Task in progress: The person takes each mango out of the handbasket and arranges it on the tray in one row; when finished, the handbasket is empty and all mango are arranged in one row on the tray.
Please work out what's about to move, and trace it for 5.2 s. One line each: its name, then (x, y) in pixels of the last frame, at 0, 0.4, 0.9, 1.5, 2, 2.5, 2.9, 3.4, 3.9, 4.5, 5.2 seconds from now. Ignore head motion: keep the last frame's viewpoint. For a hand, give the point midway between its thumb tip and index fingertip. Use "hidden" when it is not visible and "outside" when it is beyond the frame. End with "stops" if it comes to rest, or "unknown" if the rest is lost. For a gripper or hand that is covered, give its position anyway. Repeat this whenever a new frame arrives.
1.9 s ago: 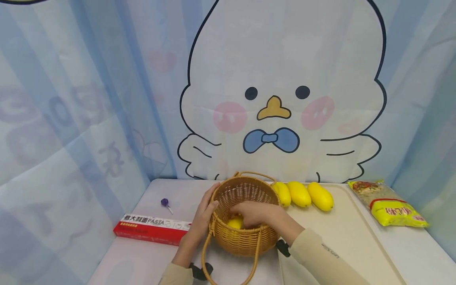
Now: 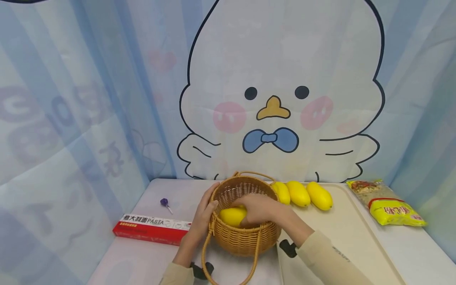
yellow mango: (233, 216) (237, 212) (241, 203) (252, 191) (262, 184) (277, 179) (293, 177) (313, 174) (324, 177) (334, 184) (340, 190)
right hand: (237, 214) (241, 210) (246, 199) (257, 188) (267, 183) (280, 179) (297, 177) (315, 174) (325, 177) (336, 184) (343, 191)

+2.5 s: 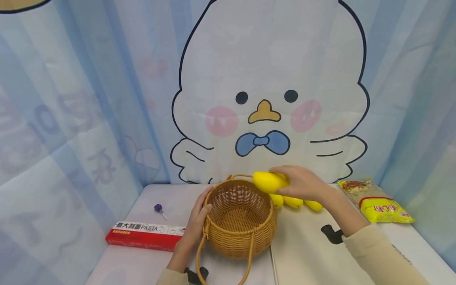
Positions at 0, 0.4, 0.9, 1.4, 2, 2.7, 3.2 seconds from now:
yellow mango: (269, 181) (285, 179) (304, 176) (315, 178) (325, 184) (331, 190) (330, 194)
right hand: (273, 181) (288, 178) (306, 175) (316, 178) (327, 185) (334, 191) (334, 193)

